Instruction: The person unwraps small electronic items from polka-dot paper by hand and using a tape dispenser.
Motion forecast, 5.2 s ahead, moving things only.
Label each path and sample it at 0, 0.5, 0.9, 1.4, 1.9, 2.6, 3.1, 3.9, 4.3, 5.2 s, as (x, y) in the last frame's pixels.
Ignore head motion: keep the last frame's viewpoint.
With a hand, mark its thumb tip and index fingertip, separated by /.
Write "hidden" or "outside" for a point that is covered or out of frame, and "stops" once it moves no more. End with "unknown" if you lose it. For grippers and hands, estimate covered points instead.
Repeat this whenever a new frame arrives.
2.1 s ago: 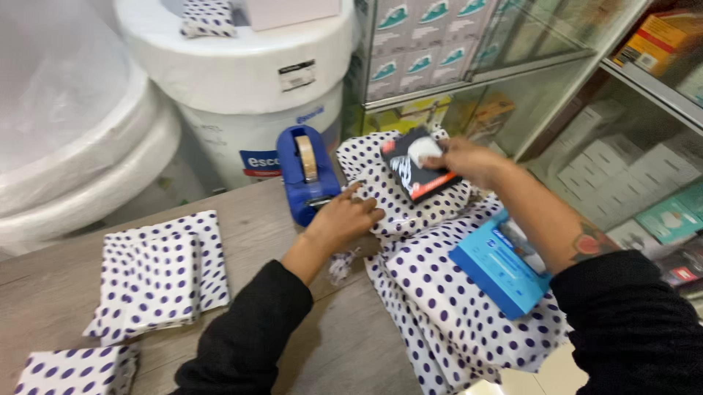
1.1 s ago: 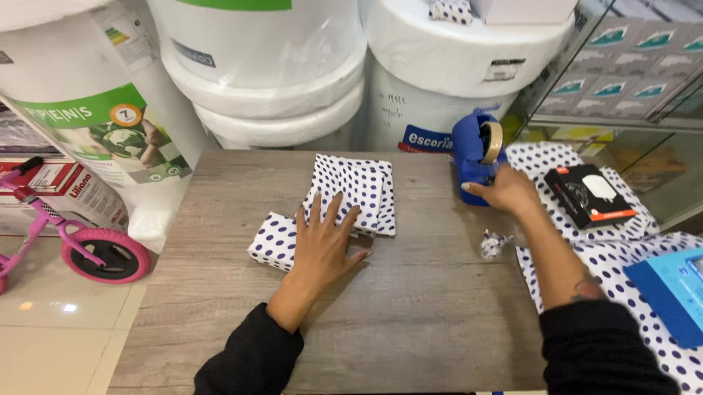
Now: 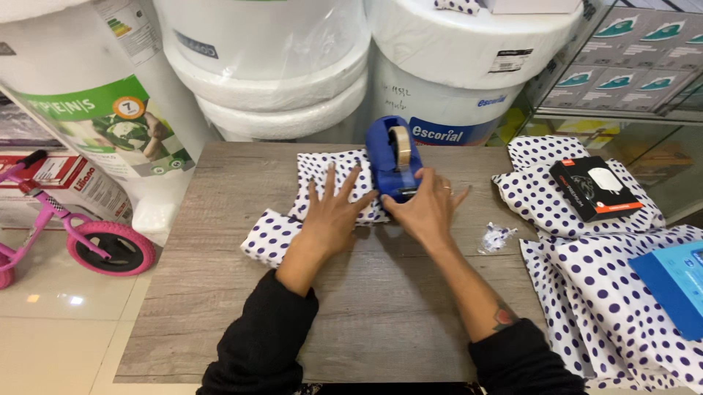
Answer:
polka-dot wrapper of the medium box: (351, 189) (343, 176) (370, 204) (374, 205) (382, 218) (404, 239) (407, 242) (396, 236) (353, 233) (374, 233)
crumpled wad of tape scraps: (495, 237) (495, 237) (495, 237) (453, 248) (427, 236) hidden hidden (462, 208) stops
left hand: (350, 236)/(372, 194) (365, 214)/(352, 155) (374, 239)/(375, 181) (394, 233)/(373, 192) (397, 246)/(381, 192) (422, 264)/(405, 209) (408, 271)/(411, 214) (418, 249)/(389, 202) (332, 240)/(314, 200) (340, 219)/(354, 209)
right hand: (382, 200)/(416, 180) (359, 213)/(371, 181) (440, 238)/(448, 204) (457, 253)/(452, 241) (434, 239)/(424, 214) (425, 234)/(428, 230) (438, 238)/(431, 241) (497, 240)/(497, 238) (438, 231)/(440, 229) (432, 236)/(432, 229)

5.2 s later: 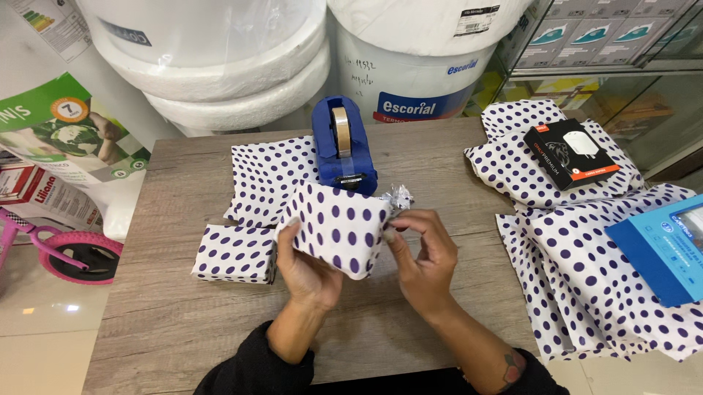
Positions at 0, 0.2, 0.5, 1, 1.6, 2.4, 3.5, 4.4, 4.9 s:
polka-dot wrapper of the medium box: (336, 227) (329, 217) (301, 210) (324, 216) (336, 227) (348, 225) (352, 233) (362, 240) (336, 221)
crumpled wad of tape scraps: (400, 199) (400, 199) (400, 199) (394, 213) (384, 268) (407, 256) (407, 256) (407, 256) (411, 245)
left hand: (293, 219)/(310, 204) (291, 216)/(304, 205) (259, 213)/(275, 201) (291, 206)/(305, 204) (303, 206)/(318, 201) (323, 210)/(336, 196) (352, 231)/(352, 202) (366, 247)/(357, 205) (327, 219)/(333, 201)
right hand: (391, 229)/(391, 220) (403, 226)/(398, 230) (416, 197)/(418, 194) (398, 222)/(399, 190) (360, 274)/(354, 227) (376, 261)/(385, 197) (366, 267)/(364, 260) (429, 244)/(417, 243) (408, 264)/(407, 261)

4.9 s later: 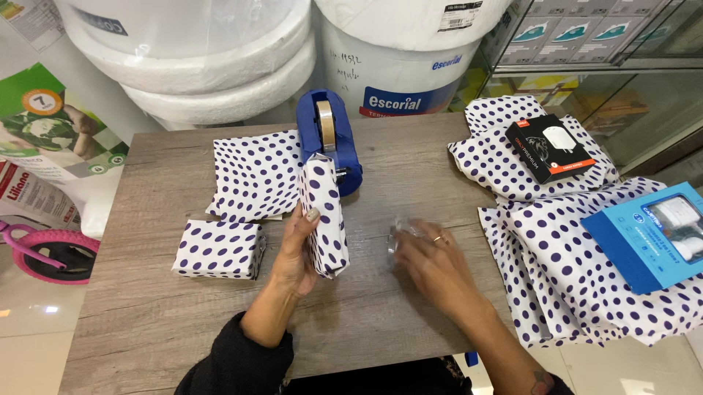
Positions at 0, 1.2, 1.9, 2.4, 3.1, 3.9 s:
polka-dot wrapper of the medium box: (323, 215) (362, 206) (380, 213) (510, 174) (596, 129) (505, 163)
light blue and white box: hidden hidden hidden hidden outside (564, 149)
left hand: (314, 213)/(320, 196) (326, 217)/(325, 200) (288, 204)/(302, 135) (470, 179)/(470, 140) (506, 144)/(487, 115) (493, 130)/(449, 104)
right hand: (395, 258)/(394, 255) (442, 173)/(433, 190) (430, 223)/(411, 194) (642, 173)/(632, 146) outside (586, 152)/(592, 144)

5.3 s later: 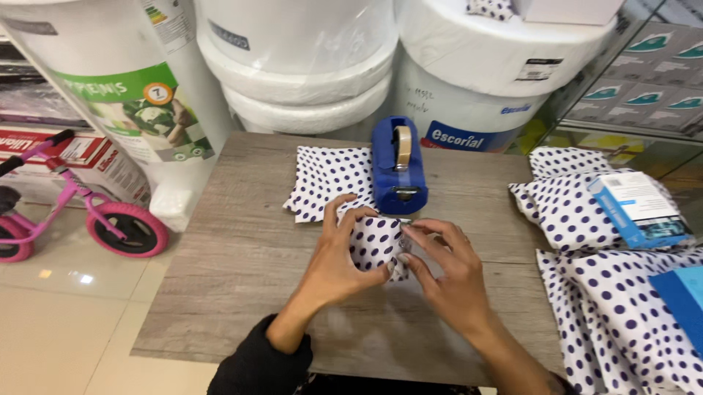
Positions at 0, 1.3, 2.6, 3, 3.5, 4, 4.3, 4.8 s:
polka-dot wrapper of the small box: (379, 247) (388, 233) (380, 236) (365, 230) (380, 240) (396, 253) (398, 253) (382, 244)
left hand: (386, 270)/(375, 217) (423, 270)/(387, 217) (360, 233)/(415, 216) (348, 232)/(399, 208) (358, 218)/(418, 210) (406, 243)/(421, 234) (414, 255)/(420, 235) (394, 232)/(408, 228)
right hand: (404, 253)/(404, 227) (555, 257)/(537, 262) (456, 249)/(464, 243) (463, 265)/(459, 254) (463, 268)/(466, 265) (467, 254)/(465, 245) (452, 253)/(455, 252) (492, 254)/(495, 254)

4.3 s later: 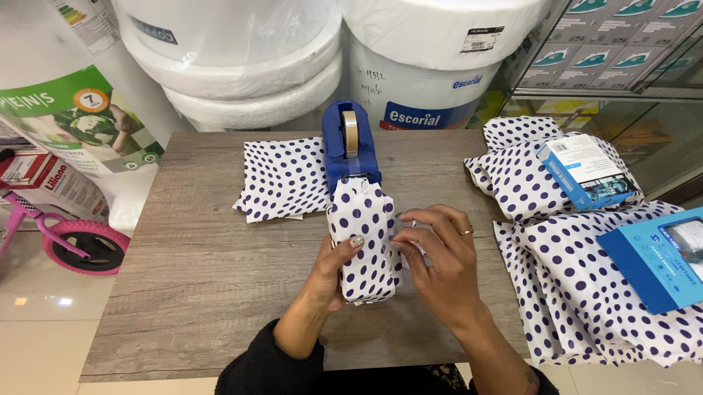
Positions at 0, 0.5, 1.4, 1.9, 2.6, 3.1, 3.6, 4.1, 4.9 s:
polka-dot wrapper of the small box: (365, 240) (349, 233) (360, 224) (373, 222) (381, 232) (351, 235) (383, 217) (382, 177) (490, 128)
black and blue charger box: hidden hidden hidden hidden hidden (429, 236) (461, 238) (522, 236) (580, 270)
left hand: (363, 243)/(372, 222) (339, 222)/(356, 216) (324, 213)/(324, 216) (304, 222)/(326, 216) (328, 216)/(337, 215) (282, 222)/(315, 211) (343, 194)/(358, 184) (314, 91)/(318, 100) (522, 184)/(540, 160)
right hand: (393, 239)/(397, 237) (440, 233)/(443, 233) (380, 255)/(399, 211) (444, 236)/(432, 211) (416, 252)/(434, 206) (476, 230)/(441, 222) (456, 252)/(481, 207) (557, 243)/(516, 227) (607, 287)/(551, 236)

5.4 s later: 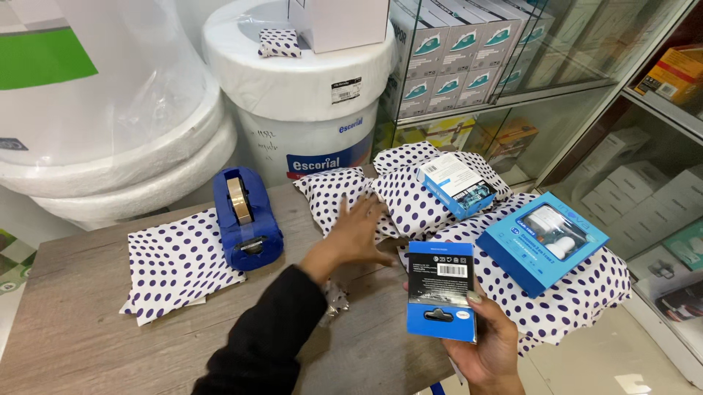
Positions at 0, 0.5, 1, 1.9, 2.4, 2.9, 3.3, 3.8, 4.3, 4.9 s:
polka-dot wrapper of the small box: (343, 200) (349, 207) (322, 196) stops
black and blue charger box: (440, 290) (380, 164) (346, 177) (332, 194) stops
flat polka-dot package: (179, 264) (179, 264) (179, 264) (174, 258) (112, 274) (140, 240) (195, 258) (194, 261) (156, 249) (163, 248)
left hand: (398, 266)/(388, 206) (359, 244)/(335, 206) (363, 243)/(332, 205) (209, 292)/(194, 260) (122, 286)/(110, 265) (91, 283)/(89, 268) (170, 284)/(168, 320) (150, 281)/(160, 274) (95, 278)/(104, 274) (103, 283)/(113, 280)
right hand: (472, 297)/(449, 260) (372, 185)/(405, 143) (344, 198)/(349, 170) (274, 244)/(279, 206) (286, 257)/(280, 225) (215, 254)/(198, 209) (257, 226)/(229, 195) (251, 223)/(255, 232) (330, 276)/(327, 284) (259, 289)/(260, 286)

